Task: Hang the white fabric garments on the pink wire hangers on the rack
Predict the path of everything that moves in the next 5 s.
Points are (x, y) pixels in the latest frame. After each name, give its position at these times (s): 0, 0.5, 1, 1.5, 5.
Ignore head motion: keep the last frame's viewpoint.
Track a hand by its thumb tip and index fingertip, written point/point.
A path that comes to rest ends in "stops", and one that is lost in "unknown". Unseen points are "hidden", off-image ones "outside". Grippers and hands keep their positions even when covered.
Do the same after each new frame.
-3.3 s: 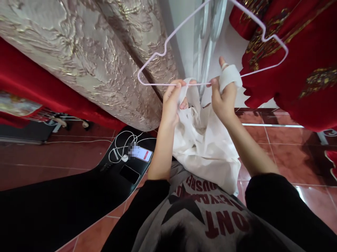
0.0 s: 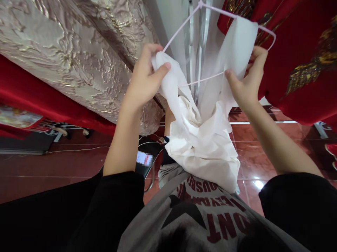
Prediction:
pink wire hanger: (206, 43) (205, 44) (203, 42) (207, 44) (207, 51)
right hand: (226, 75)/(245, 53) (226, 71)/(234, 77) (234, 70)/(236, 78) (237, 65)/(242, 71) (215, 78)/(219, 70)

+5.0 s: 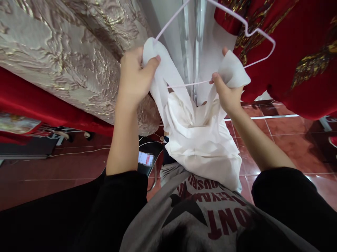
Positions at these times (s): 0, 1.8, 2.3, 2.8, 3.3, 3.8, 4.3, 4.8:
pink wire hanger: (204, 43) (205, 41) (205, 39) (203, 45) (202, 45) (201, 46) (204, 41) (194, 45)
white fabric garment: (202, 137) (201, 133) (204, 135) (199, 136) (197, 136) (196, 136) (197, 138) (194, 136)

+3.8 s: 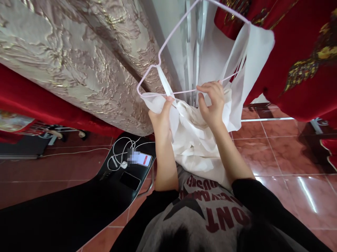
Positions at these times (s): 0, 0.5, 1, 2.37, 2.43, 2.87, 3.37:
pink wire hanger: (202, 49) (205, 44) (196, 48) (194, 48) (195, 48) (198, 46) (201, 48)
white fabric garment: (196, 137) (199, 137) (194, 136) (199, 130) (199, 129) (202, 133) (198, 137)
left hand: (170, 95)/(168, 99) (146, 75)/(149, 58) (142, 96)/(146, 87) (152, 84)/(159, 90) (151, 84)/(158, 89) (156, 85)/(162, 90) (166, 87)/(169, 93)
right hand: (202, 94)/(197, 91) (203, 95)/(197, 90) (194, 99)/(190, 88) (247, 68)/(241, 78) (259, 51)/(250, 62) (304, 87)/(309, 71) (212, 85)/(221, 66)

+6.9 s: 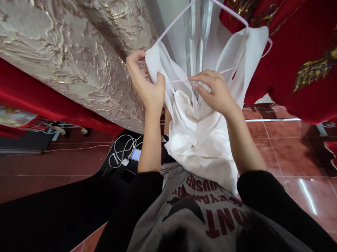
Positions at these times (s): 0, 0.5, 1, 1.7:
left hand: (161, 70)/(142, 59) (178, 85)/(163, 77) (164, 80)/(165, 80) (128, 87)/(124, 75)
right hand: (193, 86)/(187, 82) (193, 95)/(190, 89) (196, 95)/(192, 91) (197, 95)/(194, 90)

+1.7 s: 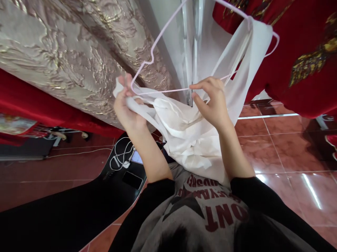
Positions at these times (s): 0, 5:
pink wire hanger: (203, 45) (196, 41)
left hand: (123, 89)/(118, 78) (154, 64)/(141, 70)
right hand: (193, 94)/(189, 90) (276, 50)/(279, 49)

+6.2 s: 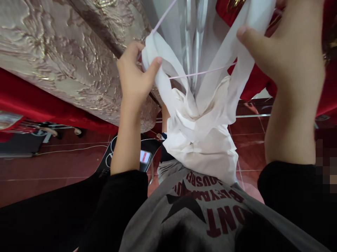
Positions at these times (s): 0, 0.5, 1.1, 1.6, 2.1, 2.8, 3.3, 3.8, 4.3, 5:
pink wire hanger: (205, 32) (205, 32) (205, 35) (206, 37) (202, 37) (189, 36) (192, 35) (194, 34) (206, 35) (207, 36)

